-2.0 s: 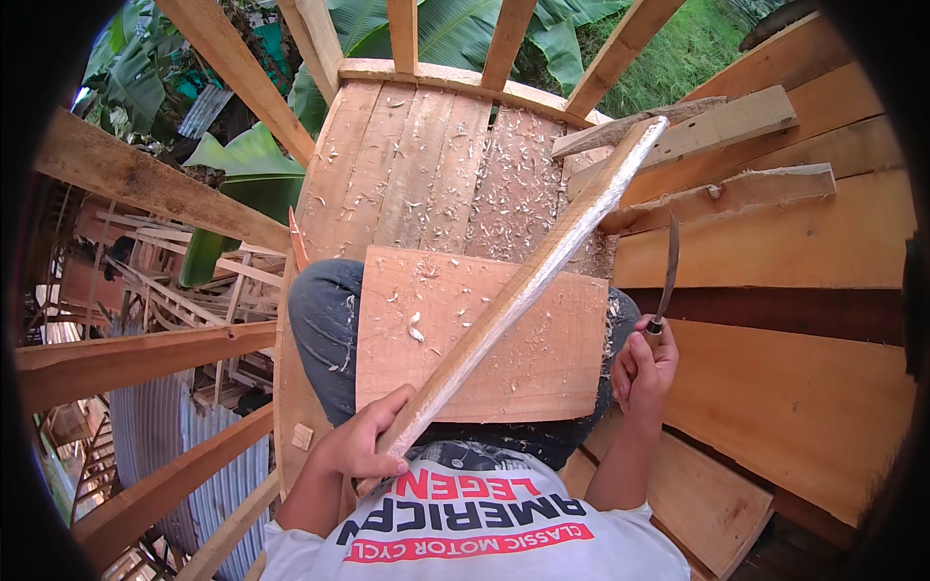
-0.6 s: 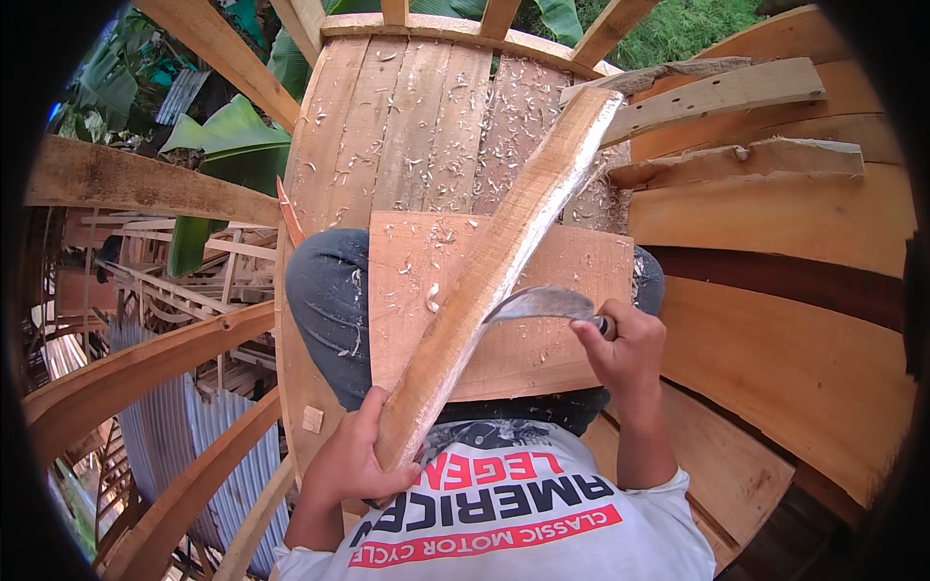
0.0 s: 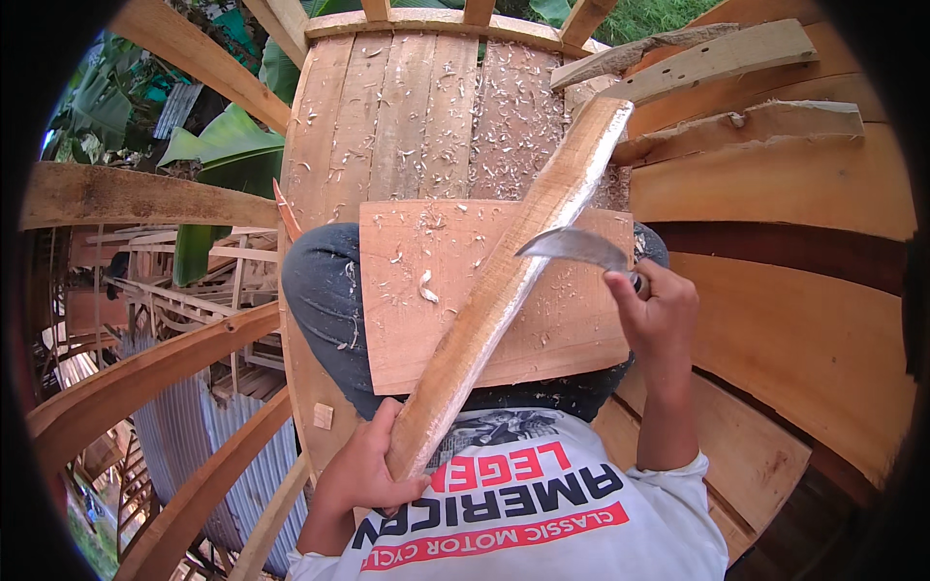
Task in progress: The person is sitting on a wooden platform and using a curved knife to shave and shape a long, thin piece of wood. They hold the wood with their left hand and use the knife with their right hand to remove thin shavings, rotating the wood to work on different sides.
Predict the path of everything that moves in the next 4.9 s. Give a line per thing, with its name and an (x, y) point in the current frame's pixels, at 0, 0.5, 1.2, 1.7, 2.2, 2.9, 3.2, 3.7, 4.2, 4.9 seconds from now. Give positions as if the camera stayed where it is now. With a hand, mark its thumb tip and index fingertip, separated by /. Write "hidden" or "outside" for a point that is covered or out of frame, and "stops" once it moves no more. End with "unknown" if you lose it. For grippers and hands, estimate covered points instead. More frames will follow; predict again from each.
long thin piece of wood: (516, 273) (527, 284) (504, 263) (493, 274) (494, 278) (485, 293) (528, 306) (505, 293) (504, 279) (508, 283)
curved knife: (584, 248) (669, 197) (510, 324) (599, 215) (563, 240) (547, 255) (687, 181) (566, 228) (506, 313) (513, 330)
left hand: (427, 486)/(413, 423) (424, 490)/(413, 426) (416, 490)/(411, 416) (417, 504)/(409, 429) (416, 506)/(415, 437) (408, 506)/(425, 440) (397, 516)/(424, 465) (412, 507)/(434, 467) (400, 505)/(430, 470) (402, 506)/(436, 471)
right hand: (610, 267)/(646, 294) (658, 225)/(676, 265) (538, 324)/(593, 326) (609, 239)/(645, 268) (587, 256)/(630, 278) (565, 265)/(618, 273) (680, 202)/(688, 249) (579, 241)/(618, 255) (537, 316)/(589, 316) (532, 344)/(579, 341)

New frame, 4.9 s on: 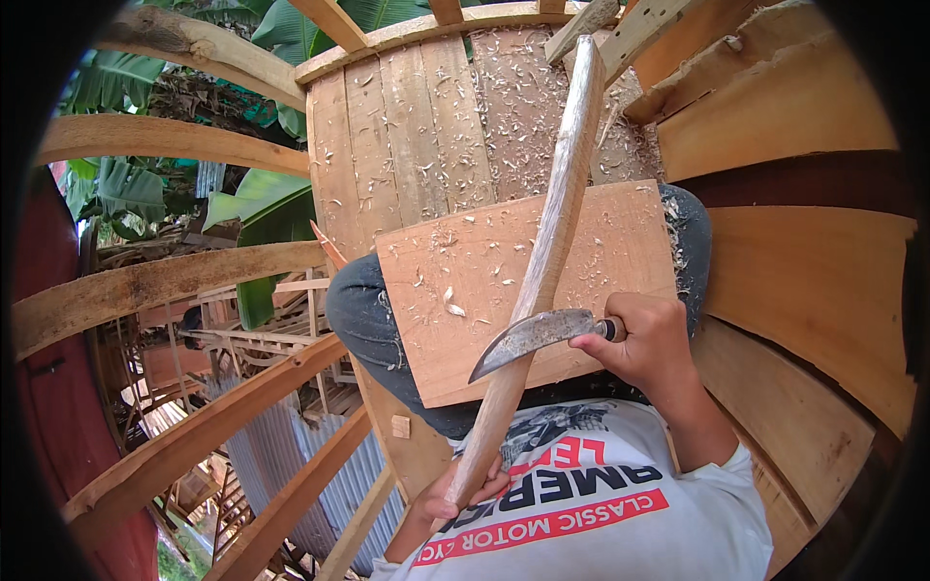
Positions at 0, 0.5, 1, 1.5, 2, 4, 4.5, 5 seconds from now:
long thin piece of wood: (541, 279) (547, 275) (513, 262) (514, 267) (508, 213) (625, 145) (644, 189) (577, 171)
curved knife: (546, 328) (709, 114) (531, 344) (619, 118) (606, 236) (711, 199) (713, 205) (637, 280)
left hand: (454, 508)/(494, 472) (445, 513)/(484, 475) (451, 511)/(487, 469) (447, 510)/(489, 471) (468, 470)/(451, 398) (617, 355)/(608, 288) (585, 378)/(568, 313) (573, 366)/(534, 299)
right hand: (565, 340)/(619, 328) (680, 142)/(705, 191) (554, 348)/(614, 332) (608, 165)/(653, 204) (609, 262)/(639, 283) (645, 258)/(657, 275) (616, 263)/(650, 282) (636, 299)/(654, 302)

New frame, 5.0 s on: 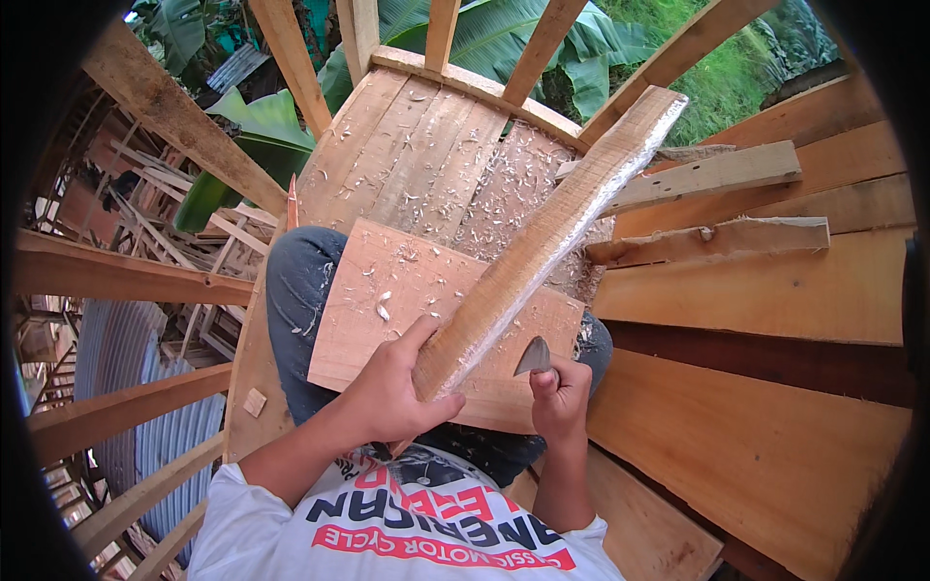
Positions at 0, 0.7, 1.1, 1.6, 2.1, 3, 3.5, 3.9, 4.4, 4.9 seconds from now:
long thin piece of wood: (538, 259) (534, 284) (515, 275) (536, 314) (519, 300) (506, 301) (495, 295) (493, 301) (493, 301) (482, 301)
curved knife: (538, 360) (629, 290) (486, 381) (620, 302) (479, 390) (486, 380) (544, 357) (478, 362) (457, 385) (550, 308)
left hand: (460, 401)/(452, 335) (436, 438)/(430, 366) (432, 436)/(433, 365) (440, 475)/(442, 409) (435, 466)/(446, 405) (419, 473)/(429, 408) (407, 465)/(422, 426) (409, 473)/(428, 433) (406, 460)/(418, 403) (409, 472)/(404, 408)
right hand: (534, 369)/(541, 387) (610, 308)/(622, 346) (486, 394)/(534, 398) (601, 323)/(615, 359) (475, 407)/(531, 402) (486, 395)/(543, 395) (545, 373)/(574, 394) (496, 364)/(544, 379) (471, 398)/(525, 406) (554, 341)/(587, 368)

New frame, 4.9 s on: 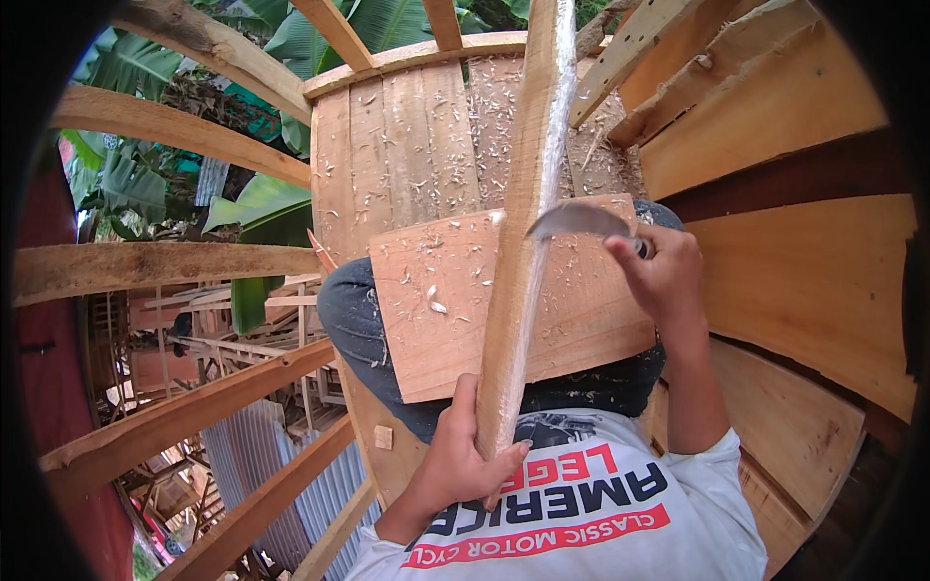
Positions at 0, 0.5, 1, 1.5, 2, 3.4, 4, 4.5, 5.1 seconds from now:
long thin piece of wood: (520, 250) (518, 228) (545, 245) (538, 237) (533, 233) (507, 250) (509, 244) (497, 233) (505, 238)
curved knife: (591, 219) (553, 329) (646, 170) (560, 289) (570, 250) (586, 177) (601, 171) (517, 261) (557, 185)
left hand: (525, 451)/(498, 390) (517, 425)/(477, 371) (529, 440)/(489, 388) (520, 427)/(484, 379) (517, 425)/(479, 379) (504, 449)/(472, 395) (499, 448)/(467, 401) (499, 442)/(463, 395) (491, 430)/(460, 382)
right hand: (611, 253)/(662, 262) (565, 338)/(626, 320) (636, 202)/(672, 238) (573, 308)/(632, 298) (579, 270)/(639, 262) (597, 189)/(653, 211) (600, 192)/(654, 215) (552, 255)/(613, 258) (564, 230)/(594, 245)

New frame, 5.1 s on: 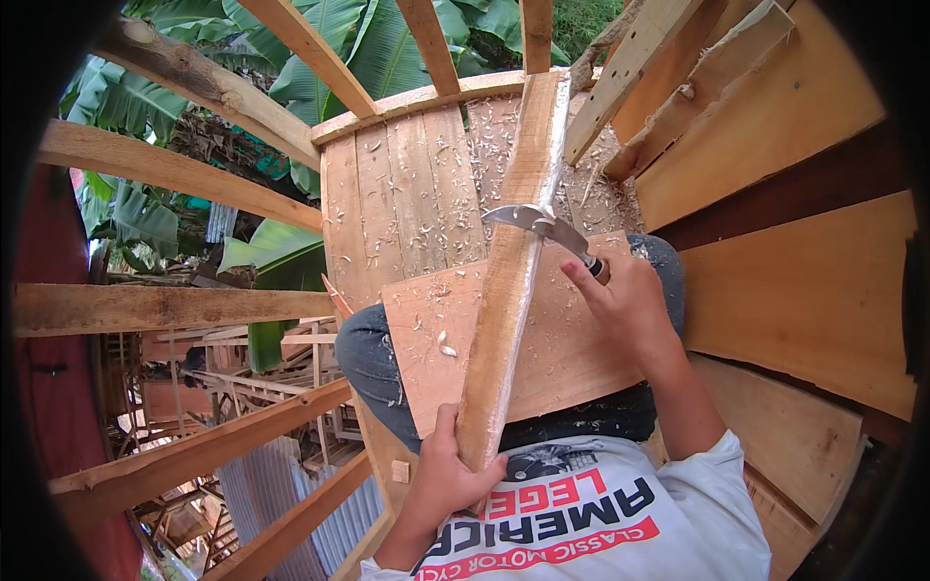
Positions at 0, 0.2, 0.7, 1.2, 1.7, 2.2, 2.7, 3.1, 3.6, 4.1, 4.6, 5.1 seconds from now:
long thin piece of wood: (509, 282) (495, 264) (524, 282) (498, 341) (522, 347) (530, 343) (529, 341) (522, 349) (511, 340) (487, 332) (479, 349) (500, 341)
curved knife: (555, 229) (528, 291) (541, 327) (518, 336) (542, 323) (545, 319) (550, 315) (535, 337) (601, 259) (532, 341) (588, 305) (527, 362)
left hand: (502, 460)/(471, 416) (488, 451)/(458, 400) (477, 483)/(459, 434) (489, 511)/(473, 478) (496, 511)/(478, 482) (496, 508)/(476, 481) (498, 507)/(477, 479) (496, 505)/(479, 476) (494, 505)/(479, 476) (479, 506)/(474, 469) (479, 498)/(479, 478) (496, 479)/(492, 465)
right hand: (562, 273)/(592, 283) (552, 348)/(565, 341) (586, 361)/(585, 375) (551, 385)/(549, 393) (567, 372)/(568, 386) (573, 361)/(573, 374) (574, 358)/(574, 368) (562, 379)/(561, 388) (615, 312)/(613, 323) (576, 348)/(572, 343) (594, 349)/(593, 348) (545, 379)/(571, 375)

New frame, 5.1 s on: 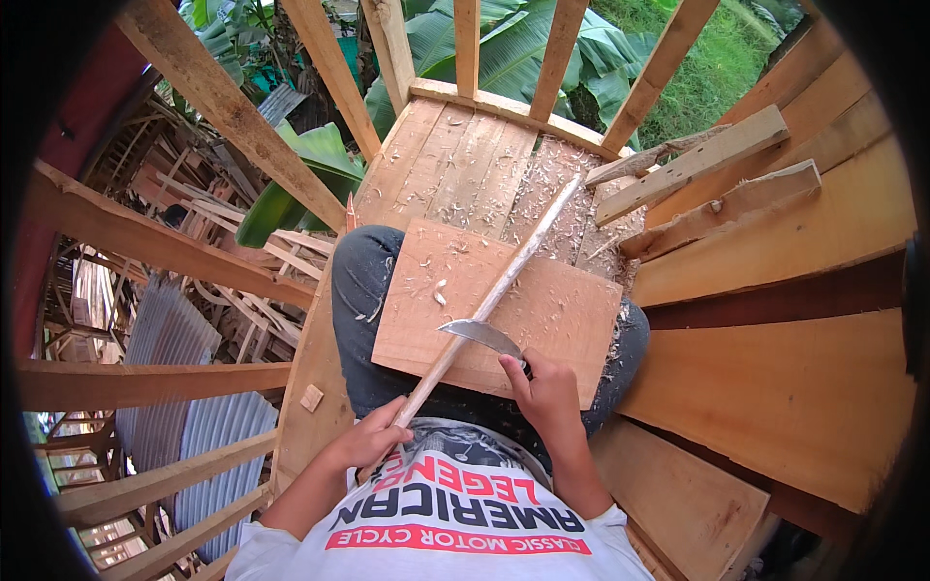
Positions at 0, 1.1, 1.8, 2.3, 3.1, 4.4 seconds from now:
long thin piece of wood: (478, 317) (512, 311) (503, 304) (499, 309) (476, 294) (493, 306)
curved knife: (494, 340) (576, 266) (517, 301) (667, 228) (475, 314) (482, 311)
left hand: (411, 434)/(412, 421) (418, 433)/(433, 411) (411, 429)/(414, 421) (399, 425)/(411, 422) (377, 384)/(400, 408) (383, 385)/(404, 418)
right hand: (503, 359)/(523, 373) (572, 278)/(615, 289) (526, 308)/(569, 317) (652, 239)/(660, 274) (485, 327)/(521, 344) (491, 323)/(538, 327)

